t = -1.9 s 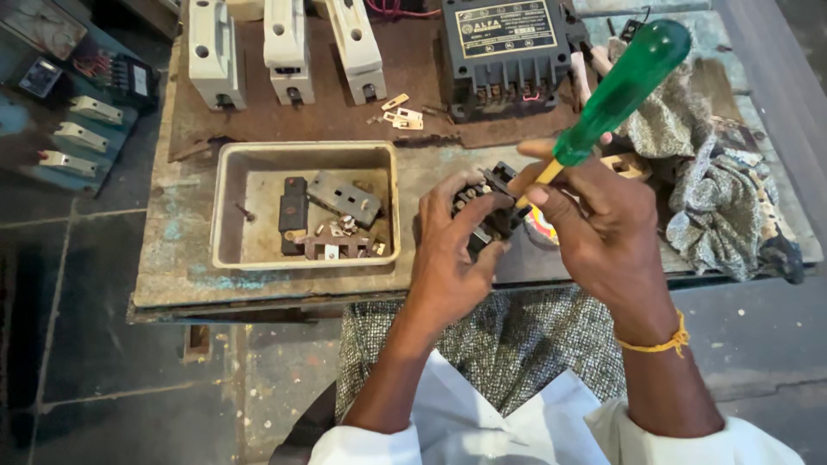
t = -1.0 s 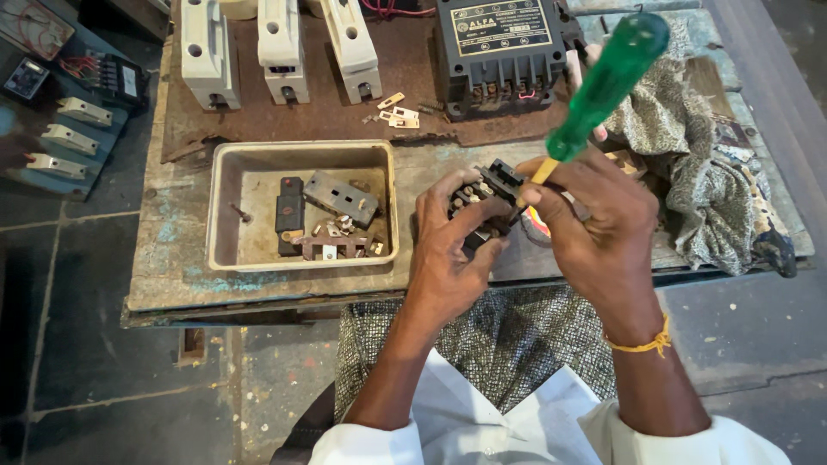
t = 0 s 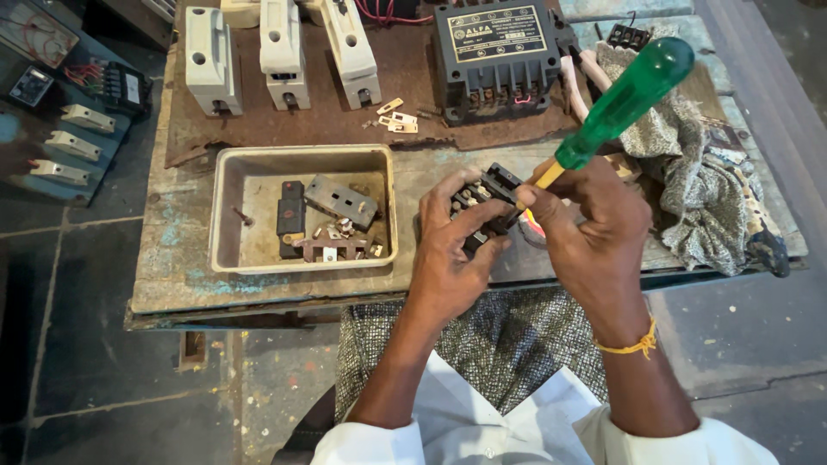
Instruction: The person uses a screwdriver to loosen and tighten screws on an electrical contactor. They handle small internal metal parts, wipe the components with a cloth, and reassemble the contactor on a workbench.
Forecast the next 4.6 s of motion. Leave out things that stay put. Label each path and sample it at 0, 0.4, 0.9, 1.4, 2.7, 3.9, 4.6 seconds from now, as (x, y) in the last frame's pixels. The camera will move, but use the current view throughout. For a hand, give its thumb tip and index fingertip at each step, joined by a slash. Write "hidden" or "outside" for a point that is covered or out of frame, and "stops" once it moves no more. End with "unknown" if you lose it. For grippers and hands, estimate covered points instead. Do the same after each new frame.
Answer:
green-handled screwdriver with yellow shaft: (588, 137) (593, 118) (607, 120) (624, 135) (595, 194) (527, 232) (569, 259)
black contactor block: (486, 205) (488, 207) (489, 208) (491, 209) (451, 178) (456, 175) (445, 163)
left hand: (505, 246)/(503, 207) (507, 248)/(503, 199) (511, 247)/(495, 196) (516, 250)/(495, 213) (470, 223)/(464, 201) (468, 219)/(447, 143) (459, 200)/(423, 137)
right hand: (525, 189)/(543, 182) (539, 185)/(532, 156) (548, 182)/(548, 145) (557, 185)/(574, 141) (533, 213)/(527, 198) (538, 286)/(515, 235) (568, 283)/(571, 244)

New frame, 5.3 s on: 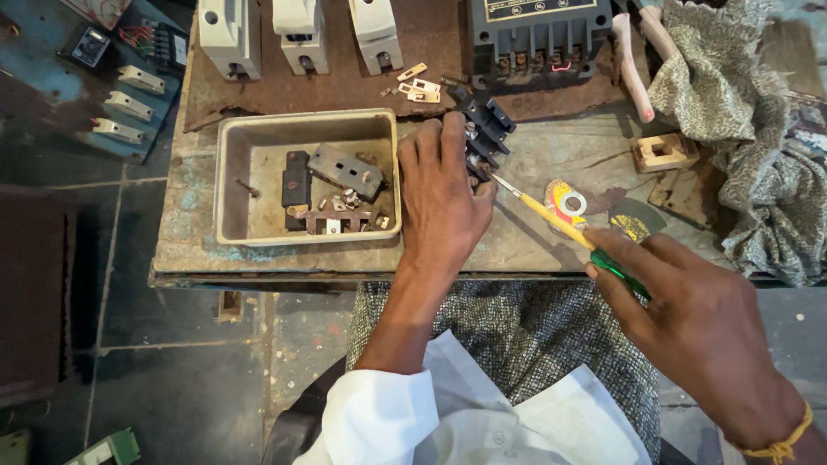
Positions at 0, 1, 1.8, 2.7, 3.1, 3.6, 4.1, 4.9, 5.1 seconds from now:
green-handled screwdriver with yellow shaft: (598, 256) (614, 228) (613, 231) (617, 238) stops
left hand: (489, 185)/(457, 114) (492, 188)/(472, 117) (498, 191)/(473, 121) (490, 187)/(467, 119) (498, 190)/(472, 123) stops
right hand: (600, 278)/(594, 235) (626, 254)/(633, 218) (593, 258)/(632, 215) (610, 254)/(634, 232) (624, 255)/(636, 240) (624, 261)/(635, 240) (613, 261)/(643, 212) (620, 246)/(645, 235) (629, 265)/(646, 245)

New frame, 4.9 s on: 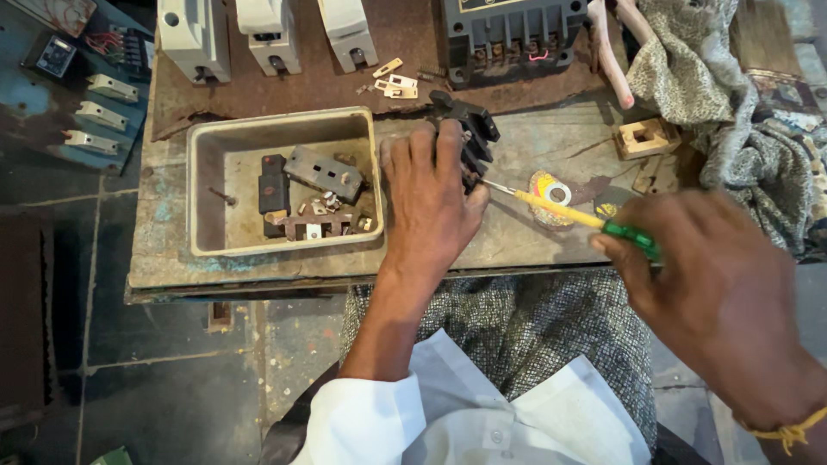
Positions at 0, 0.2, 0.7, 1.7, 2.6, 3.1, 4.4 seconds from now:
green-handled screwdriver with yellow shaft: (609, 227) (605, 230) (604, 233) (604, 233) (609, 228) (605, 226) (621, 216)
right hand: (604, 238)/(630, 225) (616, 255)/(631, 234) (598, 260)/(631, 219) (594, 262)/(619, 210) (596, 249)/(626, 212) (604, 238)/(618, 210) (612, 234)/(632, 205)

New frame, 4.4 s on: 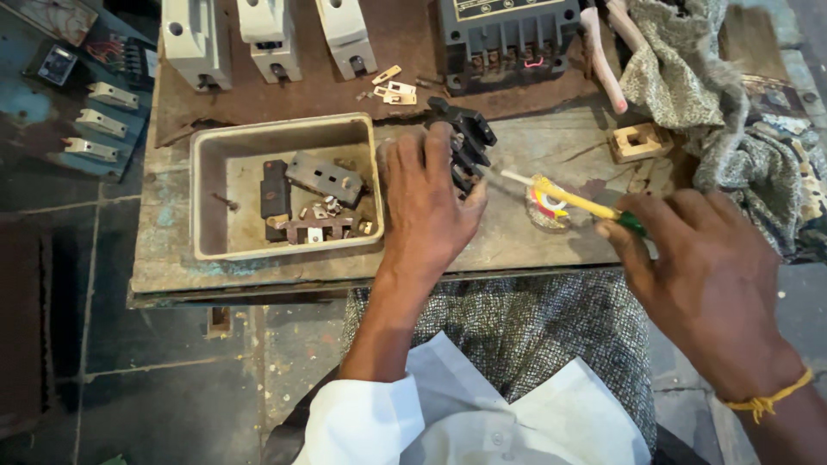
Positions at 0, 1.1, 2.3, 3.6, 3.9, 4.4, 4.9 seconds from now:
green-handled screwdriver with yellow shaft: (620, 217) (591, 198) (591, 198) (591, 198) (591, 198) (595, 196) (603, 207)
black contactor block: (460, 143) (466, 147) (466, 152) (480, 133) (478, 149) (468, 145) (456, 140)
small metal screw: hidden (480, 180) (488, 181) hidden (290, 183) hidden hidden
left hand: (480, 185)/(445, 123) (478, 198)/(445, 118) (480, 200)/(441, 128) (496, 193)/(474, 144) (491, 202)/(473, 146) (469, 200)/(453, 121) (465, 187)/(425, 110)
right hand: (611, 235)/(630, 207) (488, 179)/(493, 175) (514, 181)/(496, 184) (355, 184)/(363, 171) (333, 194)/(337, 163) (583, 204)/(589, 180) (610, 235)/(610, 211)

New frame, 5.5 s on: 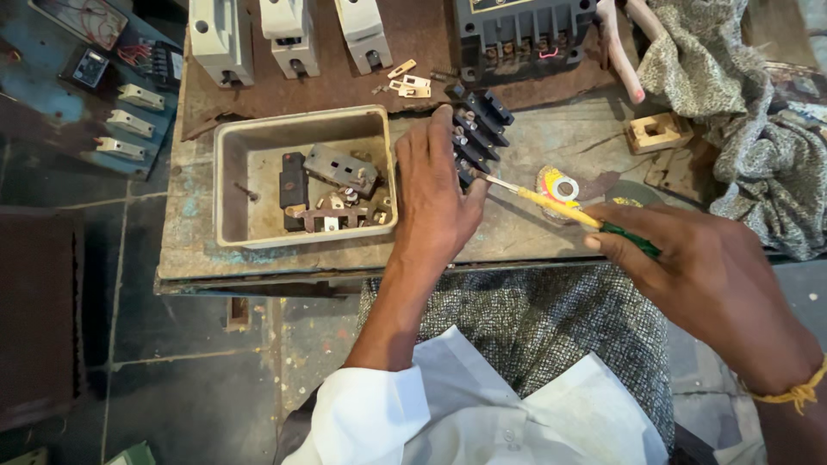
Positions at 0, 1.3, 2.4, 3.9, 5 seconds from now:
green-handled screwdriver with yellow shaft: (603, 227) (606, 234) (598, 220) (606, 215) (613, 210)
right hand: (595, 248)/(603, 213) (593, 259)/(631, 233) (608, 235)/(610, 190) (597, 238)/(619, 205) (607, 236)/(620, 192)

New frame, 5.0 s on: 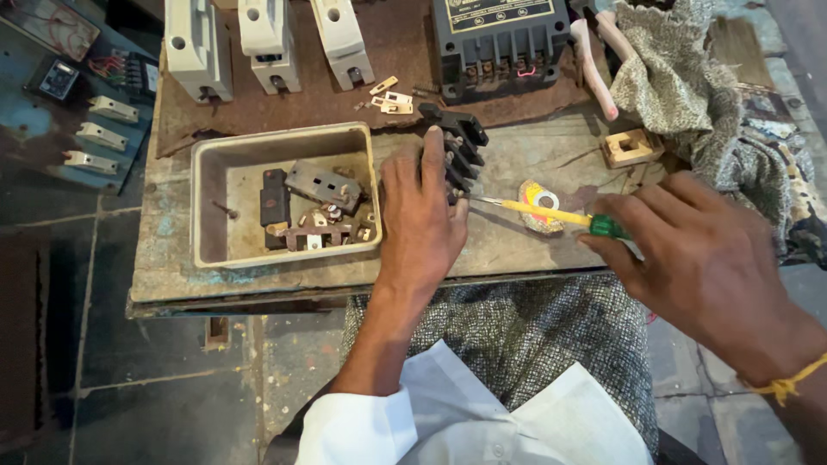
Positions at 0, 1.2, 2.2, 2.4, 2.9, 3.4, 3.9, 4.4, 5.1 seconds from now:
green-handled screwdriver with yellow shaft: (596, 223) (593, 230) (594, 231) (597, 230) (596, 231) (597, 229) (596, 232) (597, 230) (616, 218)
right hand: (591, 249)/(601, 206) (606, 248)/(607, 214) (600, 251)/(606, 214) (600, 252)/(632, 229) (600, 246)/(610, 221) (596, 250)/(627, 222) (597, 249)/(615, 215) (594, 250)/(619, 220) (617, 241)/(647, 227)

